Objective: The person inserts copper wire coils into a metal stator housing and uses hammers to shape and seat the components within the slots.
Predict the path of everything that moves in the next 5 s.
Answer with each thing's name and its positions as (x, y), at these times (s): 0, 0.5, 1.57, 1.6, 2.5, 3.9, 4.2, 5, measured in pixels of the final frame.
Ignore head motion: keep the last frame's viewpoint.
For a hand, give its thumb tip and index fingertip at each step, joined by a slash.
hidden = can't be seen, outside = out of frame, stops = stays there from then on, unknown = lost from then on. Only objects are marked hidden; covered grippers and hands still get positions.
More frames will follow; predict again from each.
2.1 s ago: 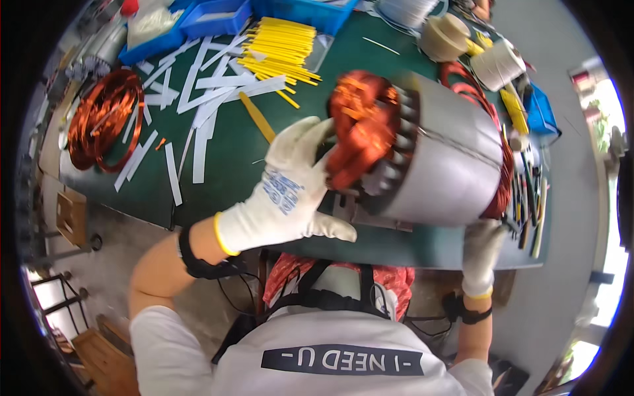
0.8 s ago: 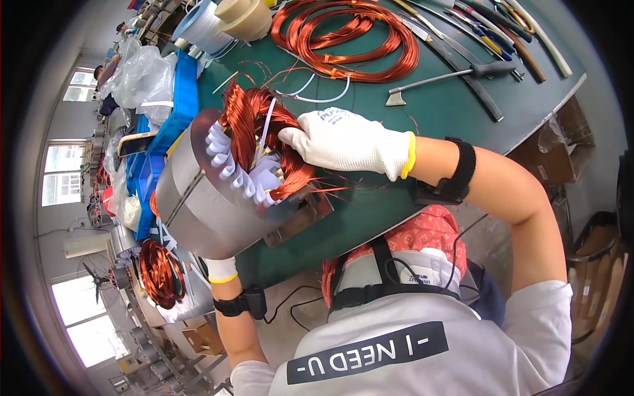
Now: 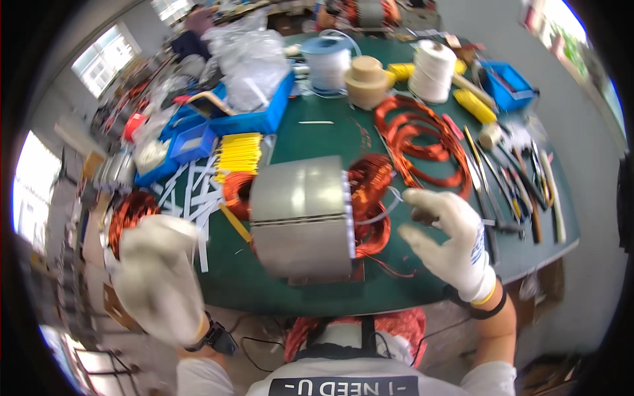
metal stator with copper windings: (302, 216) (302, 216) (312, 216) (313, 216) (316, 221) (288, 211) (282, 212) (285, 217)
left hand: (165, 289)/(171, 237) (382, 349)/(368, 302) (270, 221)/(277, 208) (271, 221)/(279, 207) (268, 226)/(273, 216) (252, 248)/(251, 235) (245, 255)/(246, 244) (247, 254)/(246, 240)
right hand: (403, 231)/(410, 203) (390, 228)/(399, 212) (402, 195)/(404, 186) (402, 198)/(403, 190) (400, 197)/(416, 186) (391, 279)/(357, 207) (385, 277)/(356, 214) (373, 218)/(361, 211)

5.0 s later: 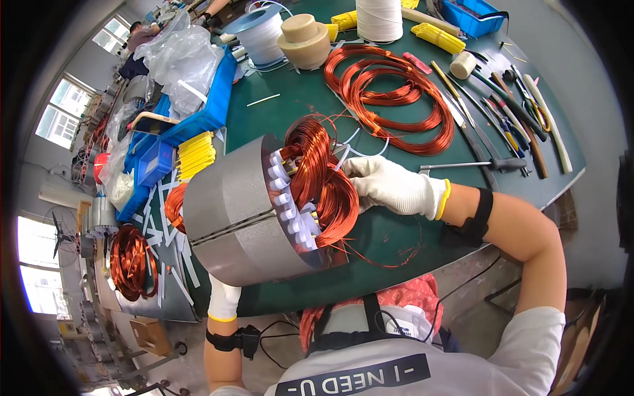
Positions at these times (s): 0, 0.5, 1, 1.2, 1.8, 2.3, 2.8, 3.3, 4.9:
metal stator with copper windings: (253, 211) (249, 213) (270, 213) (271, 217) (245, 208) (244, 208) (238, 208) (241, 202) (257, 197)
left hand: (232, 257)/(230, 242) (225, 252)/(231, 238) (224, 246)/(244, 229) (228, 244)/(248, 232) (234, 256)/(231, 245) (230, 258)/(226, 243) (228, 257)/(224, 242) (225, 247)/(229, 243) (218, 222)/(231, 224)
right hand: (341, 188)/(328, 183) (337, 196)/(321, 196) (344, 198)/(332, 201) (349, 219)/(332, 211) (342, 215)/(331, 211) (337, 213)/(330, 211) (339, 197)/(327, 198) (346, 163)/(335, 164) (342, 237)/(328, 183)

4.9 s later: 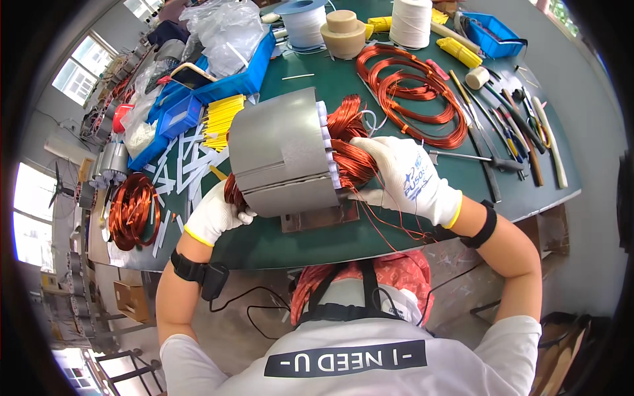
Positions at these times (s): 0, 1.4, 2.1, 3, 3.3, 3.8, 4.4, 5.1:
metal stator with copper windings: (285, 153) (290, 156) (286, 160) (275, 160) (301, 154) (347, 116) (348, 109) (350, 117)
metal stator stand: (319, 216) (319, 216) (319, 216) (319, 216) (319, 216) (382, 175) (380, 167) (369, 192)
left hand: (239, 175)/(251, 180) (268, 174)/(273, 158) (251, 178)/(259, 169) (242, 197)/(266, 204) (259, 194)/(288, 201) (314, 174)/(347, 175) (310, 173)/(342, 176) (333, 172)/(363, 177)
right hand: (357, 198)/(354, 146) (357, 162)/(374, 162) (372, 180)/(371, 182) (474, 238)/(467, 228) (484, 243)/(476, 217) (393, 288)/(365, 226) (364, 253)/(371, 189) (530, 145)/(533, 135)

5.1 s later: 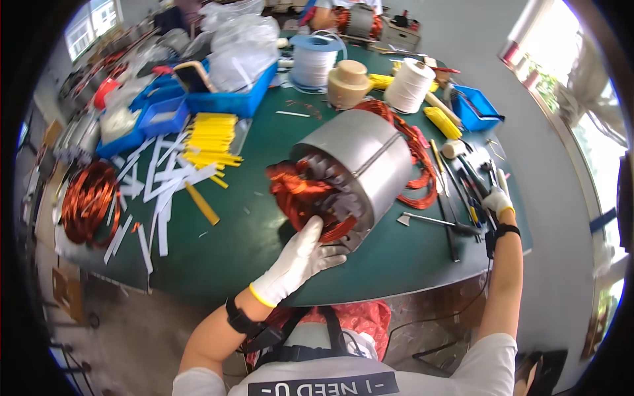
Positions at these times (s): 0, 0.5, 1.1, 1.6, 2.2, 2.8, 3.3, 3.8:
white-headed mallet with dark handle: (471, 170) (490, 160) (524, 230) hidden outside (329, 294) (367, 264) (350, 262)
brown wooden stick: (488, 193) (407, 210) (283, 230) (305, 271) (306, 268) (296, 264) (272, 265) (265, 265)
metal stator stand: (347, 243) (355, 231) stops
left hand: (316, 218)/(337, 227) (303, 264)/(307, 251) (251, 300)/(280, 303) (276, 308)/(301, 333) (279, 303)/(298, 326) (271, 308)/(289, 333) (242, 288)/(261, 312) (234, 287)/(253, 311)
right hand: (485, 209)/(489, 200) (500, 190)/(506, 185) (467, 264)/(482, 231) (546, 320)/(530, 312) (436, 342)/(438, 327) (379, 325)/(372, 305) (395, 328)/(392, 304) (384, 328)/(381, 306)

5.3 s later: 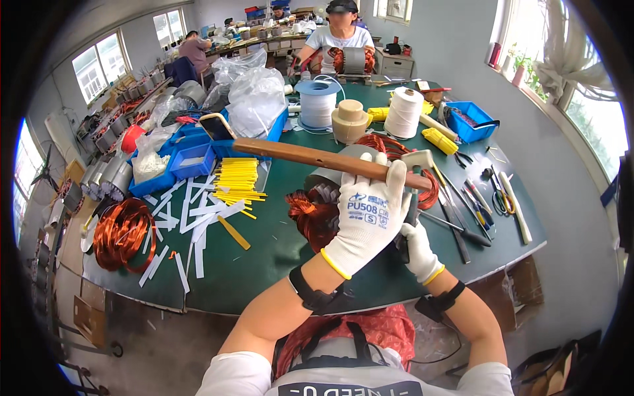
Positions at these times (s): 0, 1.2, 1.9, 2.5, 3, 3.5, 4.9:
metal stator with copper windings: (337, 188) (281, 203) stops
white-headed mallet with dark handle: (414, 193) (417, 221) (418, 238) (540, 190) (468, 186) (530, 183) (475, 172)
brown wooden stick: (332, 161) (328, 196) (351, 290) (354, 283) (350, 289) (380, 268) (482, 200)
left hand: (402, 195)/(399, 161) (419, 291)/(430, 275) (390, 349)/(387, 344) (386, 342)/(384, 336) (385, 346)/(382, 339) (417, 319)/(413, 318) (204, 195)/(206, 189)
right hand: (397, 226)/(394, 224) (430, 276)/(416, 272) (452, 287)/(457, 270) (521, 246)/(518, 236) (480, 262)/(478, 256) (505, 242)/(506, 226) (492, 203)/(495, 186)

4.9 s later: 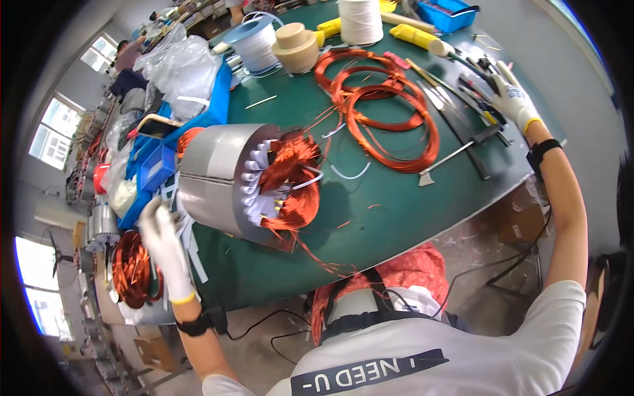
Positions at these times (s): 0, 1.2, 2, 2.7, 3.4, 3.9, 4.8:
metal stator with copper windings: (238, 183) hidden (248, 198) (247, 197) (262, 200) (292, 196) (292, 205)
white-headed mallet with dark handle: (466, 63) (449, 61) stops
right hand: (495, 97)/(493, 77) (422, 136)/(410, 118) (370, 224)/(335, 189) (359, 221)/(334, 179) (369, 165)/(367, 173) (347, 174)/(362, 171) (330, 142)/(323, 133)

